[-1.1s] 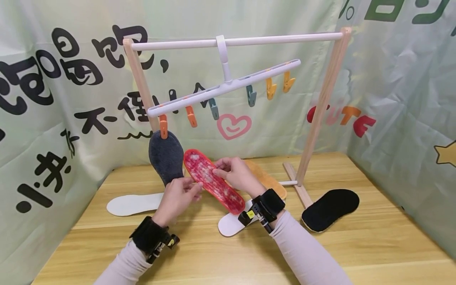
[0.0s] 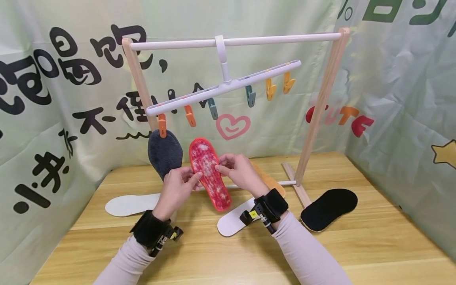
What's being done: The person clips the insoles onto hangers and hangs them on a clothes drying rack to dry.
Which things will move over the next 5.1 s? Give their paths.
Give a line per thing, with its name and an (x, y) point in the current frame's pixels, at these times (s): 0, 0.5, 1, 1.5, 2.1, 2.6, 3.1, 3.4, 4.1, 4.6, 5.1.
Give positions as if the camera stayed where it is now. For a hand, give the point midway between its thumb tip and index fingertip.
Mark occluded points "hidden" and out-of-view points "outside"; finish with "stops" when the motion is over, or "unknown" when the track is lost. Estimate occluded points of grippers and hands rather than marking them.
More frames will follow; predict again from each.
red patterned insole: (209, 173) (207, 172) (205, 171) (203, 172) (202, 171) (199, 171) (198, 171) stops
left hand: (205, 175) (203, 174) (201, 172) (200, 171) (197, 171) (195, 172) (193, 169) stops
right hand: (218, 167) (217, 166) (215, 166) (215, 166) (211, 155) (203, 135) (195, 117) (192, 112) (188, 113) stops

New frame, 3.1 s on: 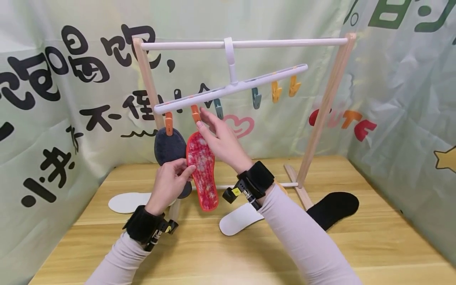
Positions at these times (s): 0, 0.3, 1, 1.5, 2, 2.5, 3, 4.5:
right hand: (202, 116) (198, 112) (195, 112) stops

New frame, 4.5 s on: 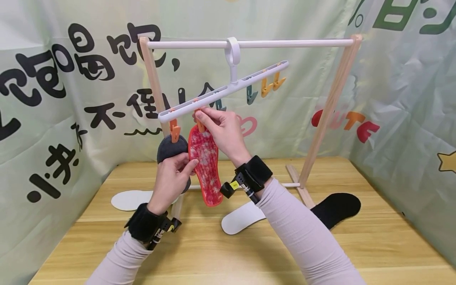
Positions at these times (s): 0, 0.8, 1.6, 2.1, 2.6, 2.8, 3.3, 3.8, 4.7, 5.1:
red patterned insole: (205, 165) (206, 162) (211, 158) (208, 158) (205, 149) stops
left hand: (201, 161) (201, 160) (201, 162) (198, 162) (197, 162) (197, 162) (196, 162) (196, 163) (187, 170) (181, 174)
right hand: (199, 112) (200, 113) (205, 115) (206, 117) (208, 118) (210, 118) (213, 118) (215, 119) (203, 131) (195, 139)

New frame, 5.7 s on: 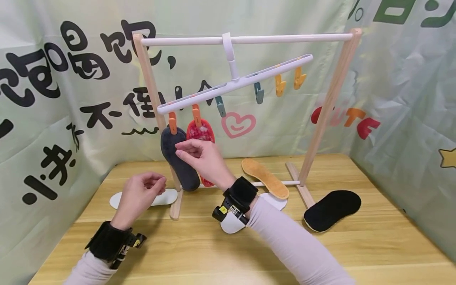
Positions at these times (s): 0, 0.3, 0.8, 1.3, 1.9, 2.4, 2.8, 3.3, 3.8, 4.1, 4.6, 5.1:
white textured insole: (158, 198) (158, 198) (158, 198) (158, 198) (158, 198) (158, 198) (136, 193) (137, 193) (138, 196) (140, 198) (138, 200) (140, 202)
left hand: (168, 181) (162, 184) (157, 191) (154, 200) (155, 206) (154, 208) (155, 209) (154, 210) (148, 214) (139, 216) (138, 218) (136, 220)
right hand: (179, 151) (172, 159) (163, 169) (158, 176) (155, 185) (155, 189) (155, 193) (155, 194) (156, 197) (155, 197) (153, 201) (158, 201)

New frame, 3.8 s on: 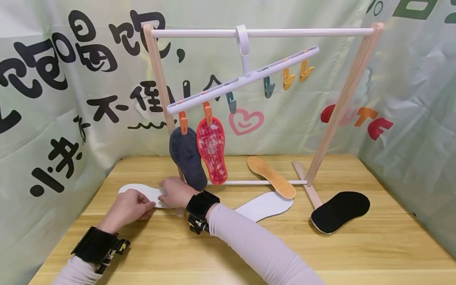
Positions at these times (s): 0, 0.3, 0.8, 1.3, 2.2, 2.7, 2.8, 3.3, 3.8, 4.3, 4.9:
white textured insole: (150, 195) (151, 197) (149, 198) (152, 202) (151, 199) (152, 195) (152, 192) (152, 185) (156, 183) (164, 180) (187, 180)
left hand: (154, 210) (145, 212) (144, 214) (142, 216) (143, 213) (147, 208) (147, 205) (145, 190) (144, 184) (146, 183) (153, 185)
right hand: (161, 193) (161, 193) (159, 197) (164, 197) (156, 195) (158, 190) (158, 189) (159, 186) (163, 187) (165, 182) (173, 178)

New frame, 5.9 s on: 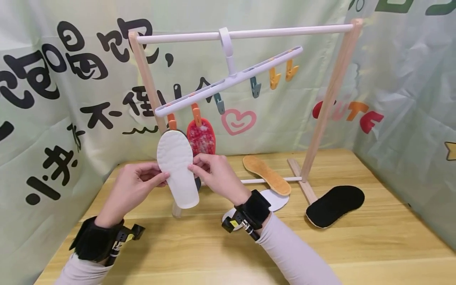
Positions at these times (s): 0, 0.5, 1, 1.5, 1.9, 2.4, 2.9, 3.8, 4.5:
white textured insole: (177, 169) (195, 165) (204, 163) (211, 162) (220, 162) (225, 161) stops
left hand: (173, 175) (189, 172) (198, 170) (207, 169) (215, 168) (220, 167) stops
right hand: (191, 170) (208, 167) (217, 165) (225, 164) (232, 163) (237, 162) (239, 161) (240, 143) (225, 100)

